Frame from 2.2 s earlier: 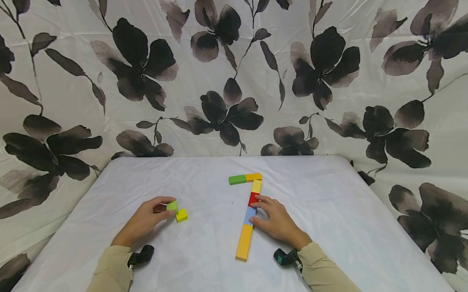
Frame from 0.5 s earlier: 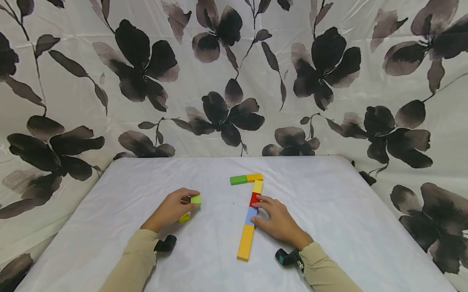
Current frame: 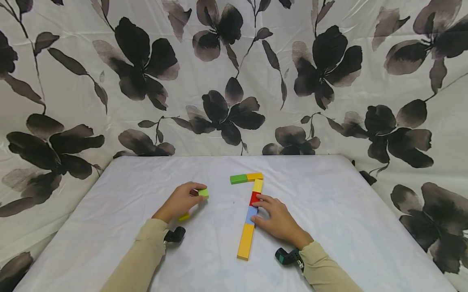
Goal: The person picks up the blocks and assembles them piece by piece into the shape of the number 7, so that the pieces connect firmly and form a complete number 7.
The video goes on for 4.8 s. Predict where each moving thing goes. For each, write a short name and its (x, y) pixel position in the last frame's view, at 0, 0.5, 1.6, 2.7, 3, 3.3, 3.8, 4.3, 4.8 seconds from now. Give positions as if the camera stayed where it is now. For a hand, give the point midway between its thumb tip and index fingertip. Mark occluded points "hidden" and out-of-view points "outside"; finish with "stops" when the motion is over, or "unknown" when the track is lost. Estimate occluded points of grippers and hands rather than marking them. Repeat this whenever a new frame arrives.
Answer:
light green cube block: (203, 194) (209, 191) (219, 185) (225, 181) stops
left hand: (199, 191) (206, 189) (215, 184) (221, 180) stops

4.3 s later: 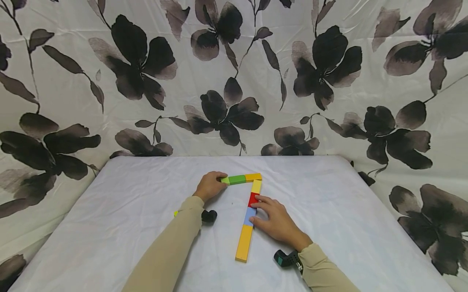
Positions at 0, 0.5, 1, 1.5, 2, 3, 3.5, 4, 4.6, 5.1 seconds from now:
left hand: (220, 179) (219, 179) (214, 183) (211, 190) (207, 197) (196, 200) (187, 198) (177, 198) (172, 203) (173, 205)

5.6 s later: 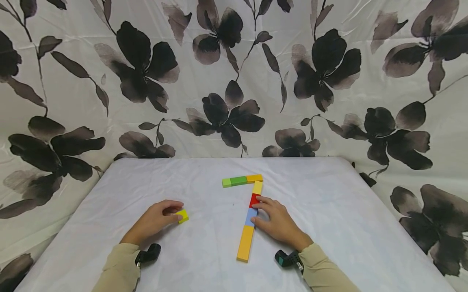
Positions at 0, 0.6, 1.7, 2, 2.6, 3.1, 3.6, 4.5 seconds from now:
yellow cube block: (183, 216) (182, 215) (183, 212) (183, 210) (184, 209) (188, 209) (191, 207) (204, 201)
left hand: (178, 208) (179, 211) (180, 209) (179, 208) (180, 207) (184, 206) (188, 204) (200, 199)

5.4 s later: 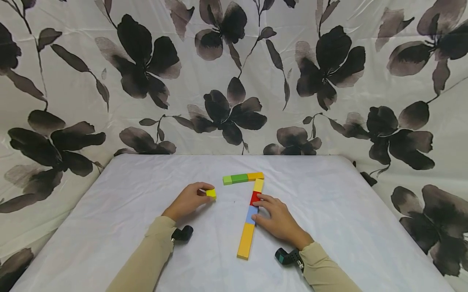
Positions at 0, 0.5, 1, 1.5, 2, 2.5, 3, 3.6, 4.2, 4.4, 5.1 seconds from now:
yellow cube block: (211, 194) (214, 189) (216, 187) (217, 184) (218, 183) stops
left hand: (208, 192) (210, 188) (212, 186) (213, 184) (213, 182) stops

